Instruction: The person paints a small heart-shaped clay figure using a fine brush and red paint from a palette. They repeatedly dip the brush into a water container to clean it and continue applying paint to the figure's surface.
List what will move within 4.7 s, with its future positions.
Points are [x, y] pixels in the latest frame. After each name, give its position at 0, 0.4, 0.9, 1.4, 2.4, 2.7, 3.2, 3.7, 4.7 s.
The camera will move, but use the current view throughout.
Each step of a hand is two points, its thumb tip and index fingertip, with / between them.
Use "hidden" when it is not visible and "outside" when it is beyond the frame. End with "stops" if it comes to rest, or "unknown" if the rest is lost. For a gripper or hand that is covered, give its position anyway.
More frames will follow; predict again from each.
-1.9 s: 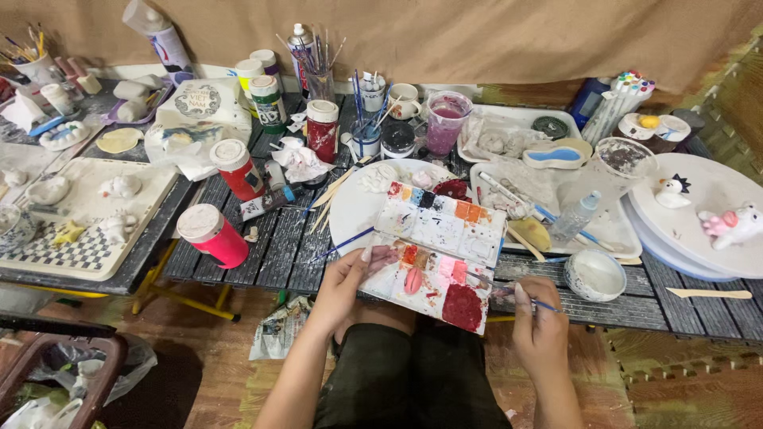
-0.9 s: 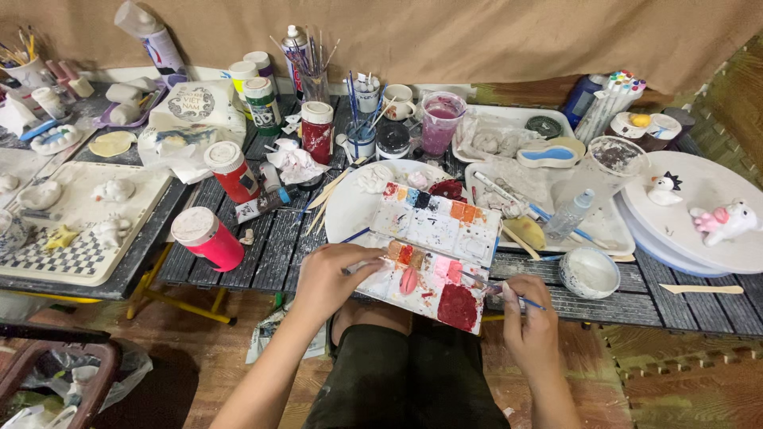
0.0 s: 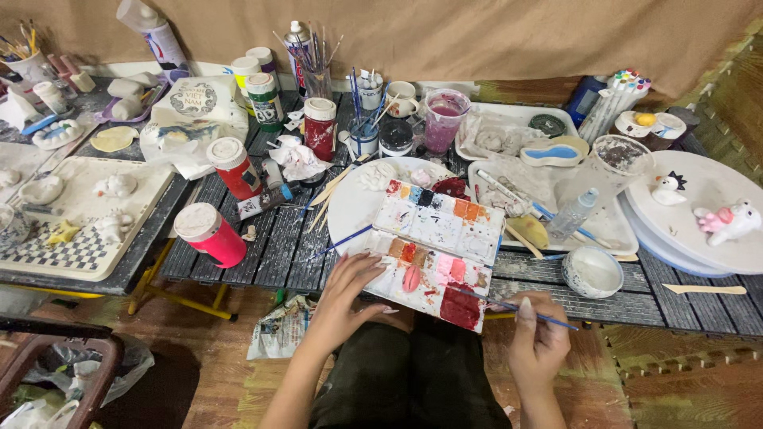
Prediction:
blue-handled fine paintbrush: [513, 307] [510, 307] [505, 302] [480, 301] [483, 299] [482, 297] [468, 301] [481, 298] [479, 284]
small pink clay heart: [411, 279] [411, 279] [414, 271] [418, 265] stops
left hand: [388, 311]/[382, 268] [351, 297]/[346, 296] [367, 282]/[382, 301] [374, 274]/[388, 296] stops
right hand: [525, 305]/[522, 309] [524, 305]/[523, 311] [520, 298]/[517, 301] [482, 298]/[485, 301] [488, 298]/[490, 298] [488, 294]/[490, 297] [465, 299]/[471, 297] [484, 290]/[488, 293] [480, 276]/[484, 282]

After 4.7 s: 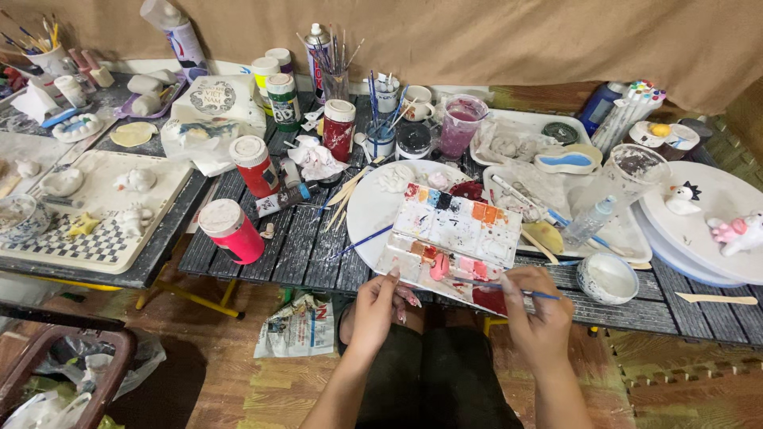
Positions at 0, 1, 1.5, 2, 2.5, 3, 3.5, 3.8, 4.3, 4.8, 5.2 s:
blue-handled fine paintbrush: [503, 288] [492, 276] [484, 273] [488, 272] [492, 295] [493, 323] [488, 321] [499, 305] [510, 292] [492, 308] [554, 284]
right hand: [505, 281]/[509, 287] [494, 266]/[503, 271] [483, 264]/[494, 270] [491, 261]/[500, 268] [488, 285]/[497, 293] [484, 317]/[491, 315] [484, 327]/[492, 322] [496, 300]/[502, 302] [512, 281]/[514, 294] [487, 299]/[494, 303] [568, 279]/[571, 286]

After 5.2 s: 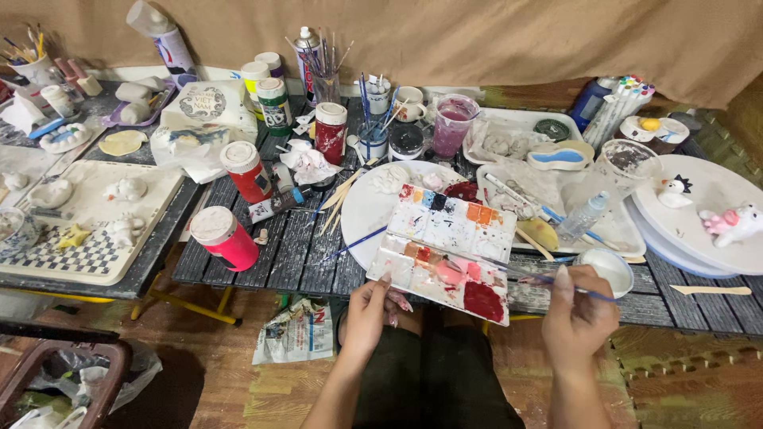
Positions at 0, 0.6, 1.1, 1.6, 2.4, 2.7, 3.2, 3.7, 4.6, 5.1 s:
blue-handled fine paintbrush: [548, 281] [518, 290] [511, 297] [497, 303] [550, 305] [520, 304] [529, 302] [501, 311] [498, 321] [499, 321]
small pink clay heart: [448, 272] [445, 283] [440, 284] [431, 286] stops
left hand: [385, 278]/[398, 298] [382, 292]/[393, 312] [407, 311]/[394, 285] [425, 315]/[411, 277] [436, 311]/[421, 273] [434, 307]/[418, 273] [432, 307]/[419, 275] [424, 306]/[422, 274] stops
right hand: [563, 275]/[565, 283] [528, 287]/[530, 292] [523, 296]/[521, 297] [505, 299]/[504, 305] [551, 303]/[545, 301] [520, 302]/[519, 296] [532, 298]/[528, 299] [518, 315]/[512, 314] [509, 322]/[502, 322] [511, 322]/[503, 321]

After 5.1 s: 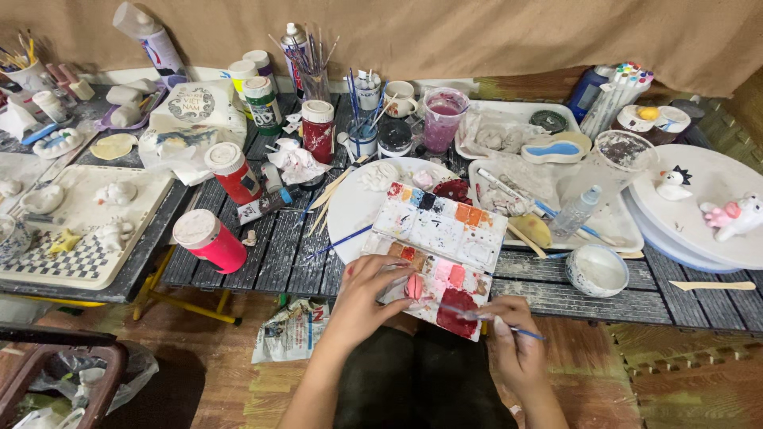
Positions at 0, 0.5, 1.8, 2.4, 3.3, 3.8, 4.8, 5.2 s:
blue-handled fine paintbrush: [486, 318] [487, 316] [517, 308] [489, 302] [489, 308] [481, 297] [512, 296] [480, 304]
left hand: [407, 307]/[412, 270] [410, 307]/[410, 270] [392, 303]/[394, 259] [391, 322]/[394, 296] [404, 323]/[389, 282] [408, 313]/[385, 269] [419, 313]/[391, 271] [419, 315]/[390, 270]
right hand: [499, 319]/[491, 318] [499, 317]/[492, 319] [527, 309]/[521, 307] [499, 306]/[491, 302] [496, 316]/[495, 309] [492, 309]/[490, 300] [518, 301]/[516, 293] [490, 314]/[491, 310]

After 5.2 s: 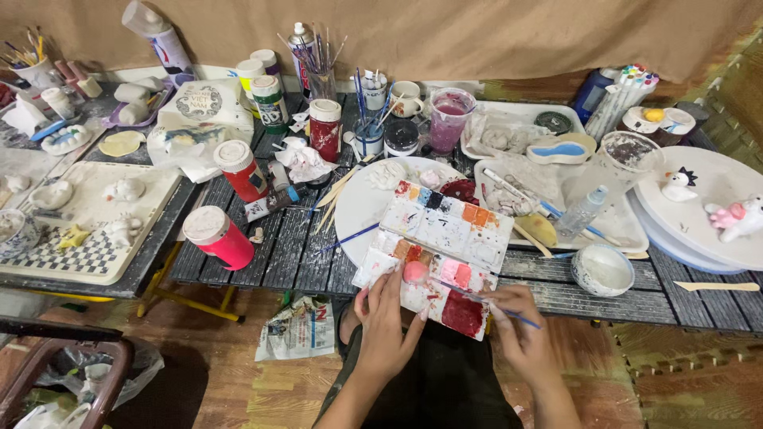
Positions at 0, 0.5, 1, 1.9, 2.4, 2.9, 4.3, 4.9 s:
blue-handled fine paintbrush: [485, 303] [493, 304] [483, 277] [466, 306] [462, 307] [463, 311] [465, 316] [516, 301]
right hand: [495, 312]/[497, 309] [495, 303]/[494, 303] [499, 272]/[500, 276] [471, 310]/[473, 308] [469, 320]/[464, 305] [473, 323]/[468, 310] [475, 327]/[468, 314] [520, 300]/[522, 296]

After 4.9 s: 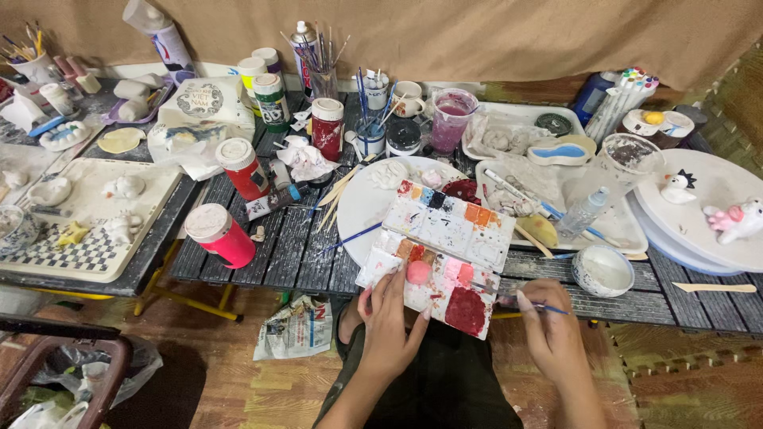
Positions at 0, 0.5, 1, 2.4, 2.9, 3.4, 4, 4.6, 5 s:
blue-handled fine paintbrush: [520, 300] [521, 302] [477, 286] [473, 304] [473, 316] [506, 306] [479, 324] [517, 304] [512, 306]
right hand: [524, 300]/[526, 296] [525, 302]/[526, 300] [482, 286]/[485, 288] [474, 307]/[482, 308] [474, 319]/[477, 322] [515, 311]/[518, 313] [481, 323]/[481, 319] [519, 306]/[517, 305] [514, 306]/[515, 303]

